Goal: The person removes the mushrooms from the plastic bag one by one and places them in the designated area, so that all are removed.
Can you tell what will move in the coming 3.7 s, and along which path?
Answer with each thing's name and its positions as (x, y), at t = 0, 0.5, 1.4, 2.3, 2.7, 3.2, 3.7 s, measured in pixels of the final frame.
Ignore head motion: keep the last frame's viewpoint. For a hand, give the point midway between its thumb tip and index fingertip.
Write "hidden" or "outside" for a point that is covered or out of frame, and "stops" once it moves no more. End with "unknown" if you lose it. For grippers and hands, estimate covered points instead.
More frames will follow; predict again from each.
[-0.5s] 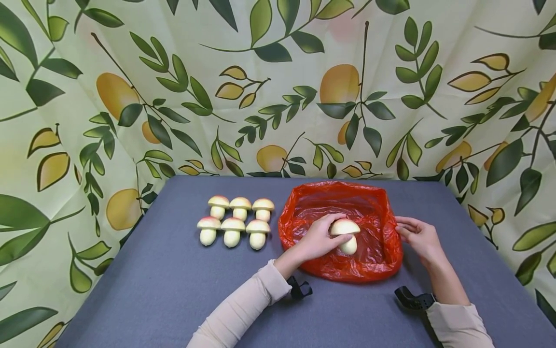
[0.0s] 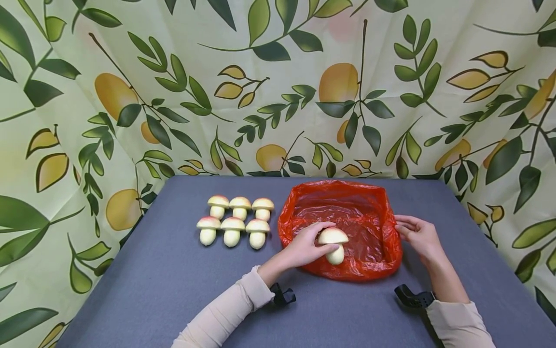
cream mushroom with red-tinted cap: (334, 244) (320, 255) (294, 262) (269, 265) (258, 267) (251, 266) (251, 262)
left hand: (341, 238) (328, 250) (303, 257) (276, 260) (264, 261) (258, 261) (257, 258)

